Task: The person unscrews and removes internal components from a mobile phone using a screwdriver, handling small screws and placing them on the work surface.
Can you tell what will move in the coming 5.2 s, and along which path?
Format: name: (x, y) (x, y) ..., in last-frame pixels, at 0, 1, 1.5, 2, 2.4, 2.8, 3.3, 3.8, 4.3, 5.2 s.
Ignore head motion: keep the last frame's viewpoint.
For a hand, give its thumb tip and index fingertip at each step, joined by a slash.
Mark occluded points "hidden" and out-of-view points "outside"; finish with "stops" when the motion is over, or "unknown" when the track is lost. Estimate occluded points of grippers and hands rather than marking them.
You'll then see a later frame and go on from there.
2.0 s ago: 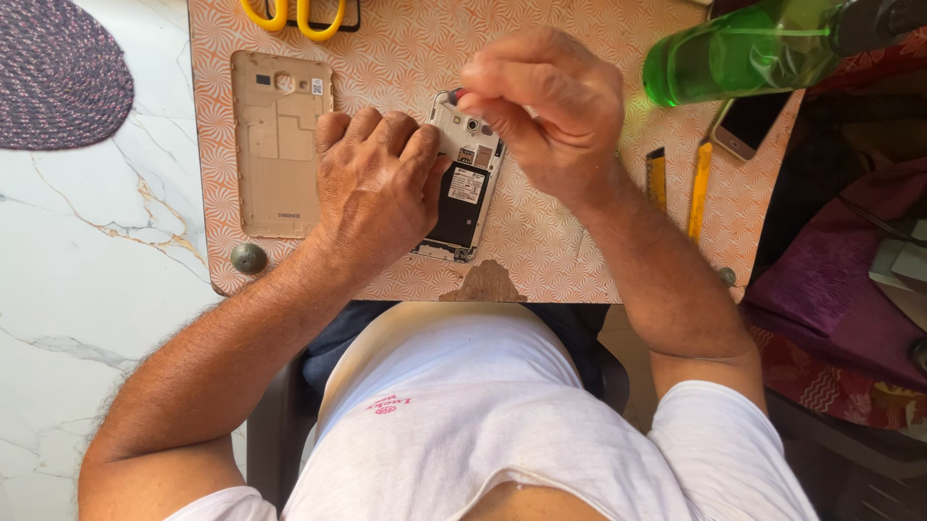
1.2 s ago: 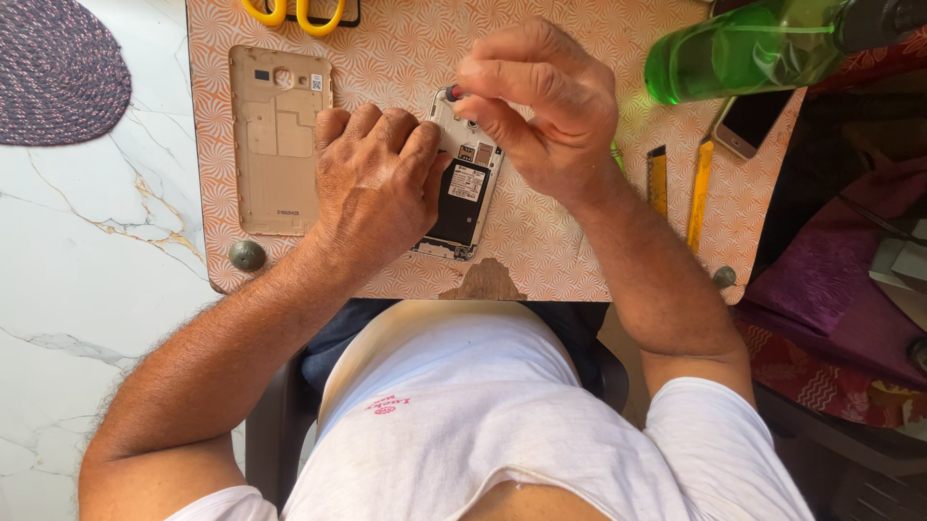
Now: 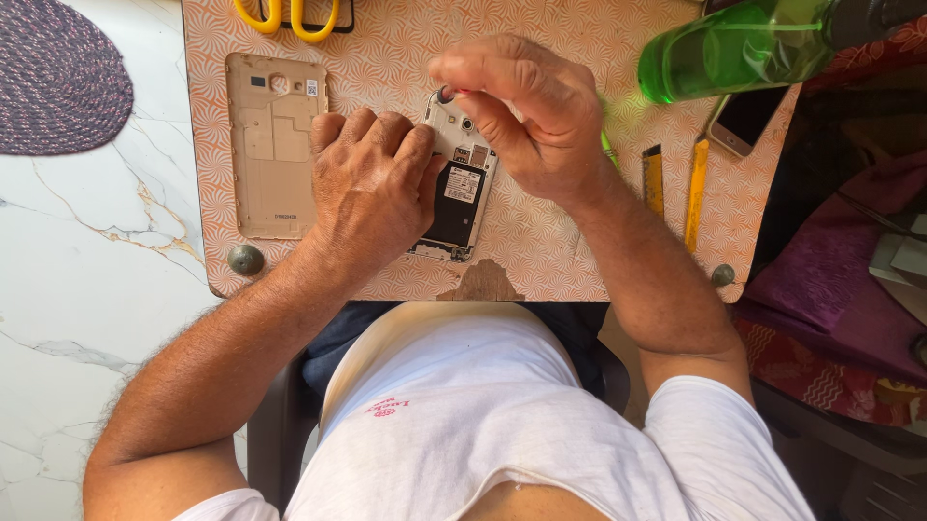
red precision screwdriver: (450, 93) (445, 95) (441, 96) (439, 98) (466, 90) (475, 102) (480, 83) (501, 79) (458, 107) (458, 105)
opened mobile phone: (452, 177) (452, 177) (452, 177) (452, 177) (452, 177) (452, 177) (452, 177) (452, 177) (435, 180) (431, 175)
left hand: (438, 161)/(427, 144) (435, 160)/(427, 145) (435, 159)/(425, 144) (436, 156)/(424, 137) (412, 153)/(413, 110) (402, 117)/(411, 61) (406, 118)/(421, 55) (424, 101)/(445, 43) (416, 94)/(438, 15) (428, 84)/(440, 36)
right hand: (454, 105)/(450, 81) (448, 107)/(449, 69) (446, 105)/(447, 69) (441, 106)/(442, 74) (457, 103)/(459, 68) (457, 106)/(462, 74) (478, 90)/(483, 53) (490, 83)/(499, 45) (471, 118)/(450, 84) (470, 114)/(456, 88)

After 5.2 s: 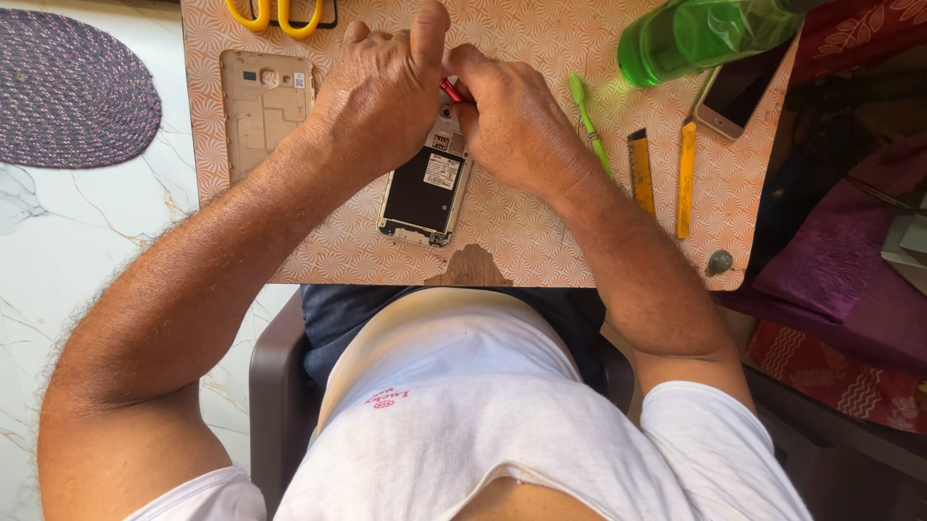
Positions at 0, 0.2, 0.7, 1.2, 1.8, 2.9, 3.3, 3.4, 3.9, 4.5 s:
red precision screwdriver: (452, 90) (452, 90) (450, 90) (466, 92) (528, 58) (520, 66) (521, 63) (519, 62) (496, 77) (499, 79)
left hand: (426, 76)/(433, 25) (425, 79)/(431, 20) (426, 85)/(432, 27) (277, 123)/(273, 62) (368, 140)/(362, 127) (421, 189)/(418, 152) (420, 189)/(417, 151) (420, 189)/(416, 153) (419, 189)/(416, 151) (423, 170)/(425, 136)
right hand: (464, 99)/(449, 72) (464, 97)/(449, 73) (453, 95)/(448, 72) (469, 104)/(454, 75) (523, 48)/(556, 19) (521, 61)/(562, 40) (521, 59)/(560, 37) (518, 59)/(553, 36) (495, 82)/(503, 53) (493, 90)/(502, 65)

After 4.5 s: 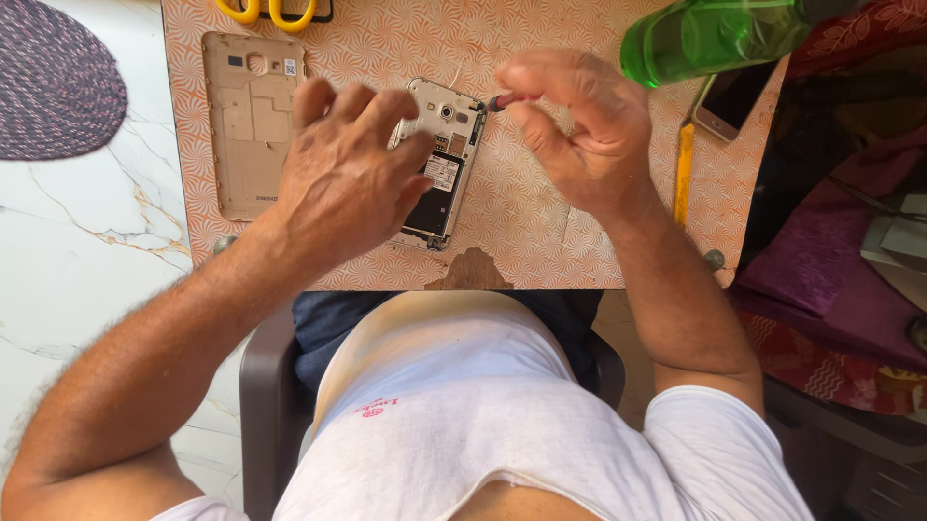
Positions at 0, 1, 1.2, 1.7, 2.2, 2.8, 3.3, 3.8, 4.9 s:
red precision screwdriver: (510, 100) (519, 96) (531, 88) (568, 71) (597, 65) (597, 67) (595, 67) (586, 72) (526, 111)
left hand: (422, 183)/(425, 149) (443, 109)/(479, 61) (449, 100)/(488, 60) (468, 95)/(499, 50) (497, 101)/(510, 73) (490, 95)/(497, 85) (490, 101)/(498, 90) (281, 106)/(291, 31) (402, 186)/(421, 116)
right hand: (503, 111)/(515, 86) (515, 101)/(516, 73) (545, 89)/(551, 54) (572, 69)/(581, 40) (602, 60)/(615, 36) (609, 56)/(619, 33) (602, 57)/(614, 33) (593, 62)/(620, 26) (527, 116)/(573, 89)

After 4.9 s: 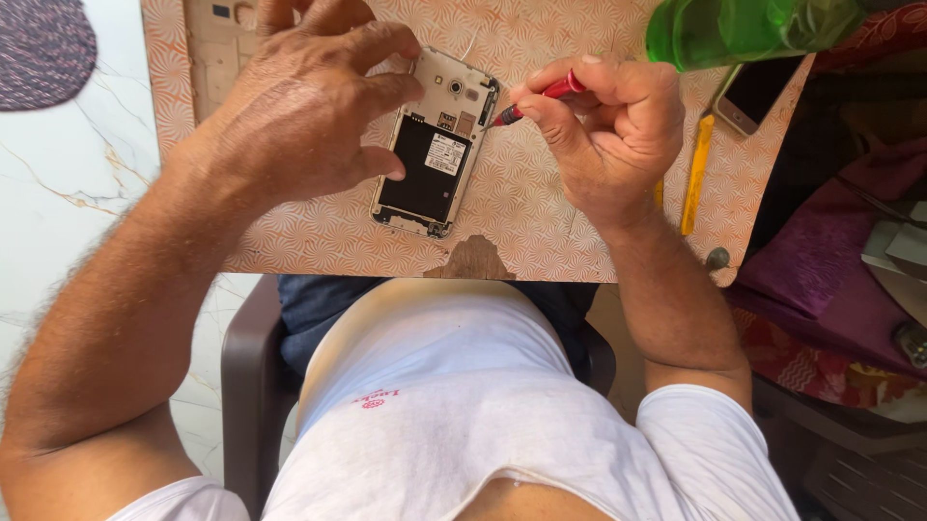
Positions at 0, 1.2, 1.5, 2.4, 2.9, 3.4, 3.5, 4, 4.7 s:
red precision screwdriver: (536, 100) (499, 83) (488, 87) (468, 89) (450, 102) (443, 108) (443, 109) (466, 121) (460, 110)
opened mobile phone: (436, 143) (466, 149) stops
left hand: (394, 170)/(419, 94) (419, 195)/(418, 130) (420, 195)/(418, 132) (419, 196)/(419, 135) (421, 196)/(420, 136) (421, 198)/(420, 135) (420, 200)/(420, 138) outside (452, 149)/(439, 103)
right hand: (536, 105)/(588, 79) (504, 88)/(563, 63) (496, 93)/(550, 67) (474, 100)/(504, 60) (455, 106)/(469, 94) (453, 121)/(458, 102) (452, 126)/(458, 99) (465, 129)/(490, 104) (460, 125)/(472, 95)

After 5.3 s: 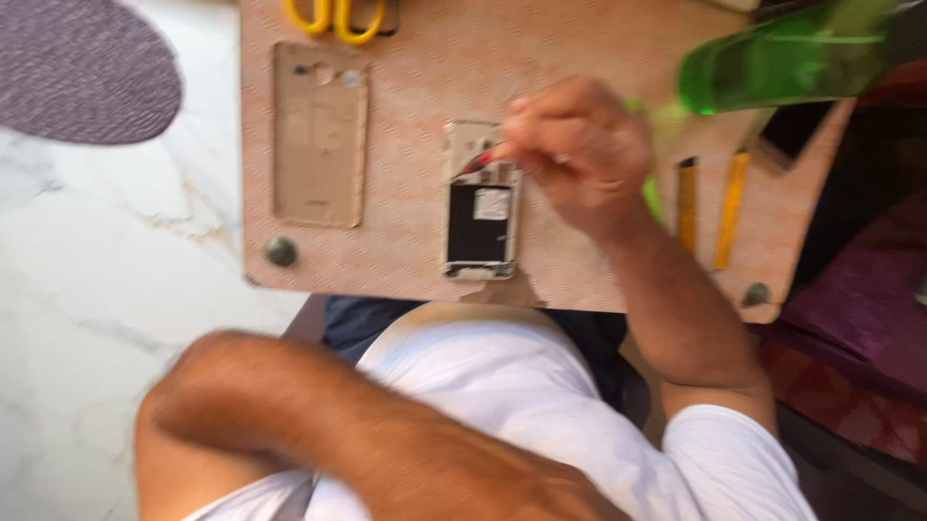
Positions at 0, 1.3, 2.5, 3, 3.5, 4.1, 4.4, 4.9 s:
red precision screwdriver: (490, 155) (446, 170) (457, 170) stops
left hand: (529, 506)/(550, 415) (437, 227)/(447, 118) (445, 222)/(450, 110) stops
right hand: (480, 157)/(497, 136) (450, 186)/(457, 159) (465, 175)/(471, 158) (467, 178)/(469, 160) (464, 187)/(473, 167) (465, 181)/(465, 163) stops

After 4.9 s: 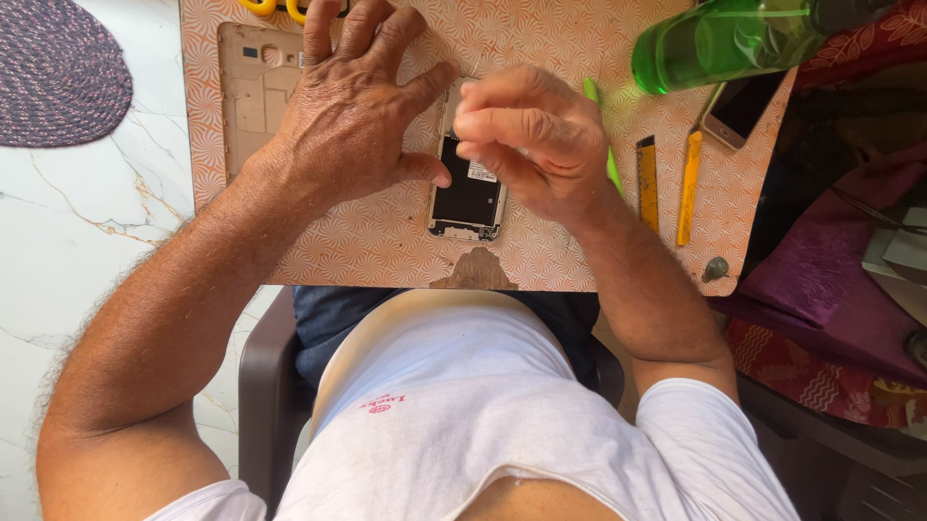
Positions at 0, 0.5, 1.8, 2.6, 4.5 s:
red precision screwdriver: (455, 130) (456, 125) (487, 92) (501, 69) hidden
left hand: (443, 189)/(454, 67) (442, 190)/(454, 70) (438, 187)/(451, 73) (433, 120)/(432, 122) (378, 94)/(406, 65)
right hand: (461, 146)/(463, 125) (462, 141)/(462, 116) (491, 97)/(495, 59) (515, 55)/(515, 42) unknown

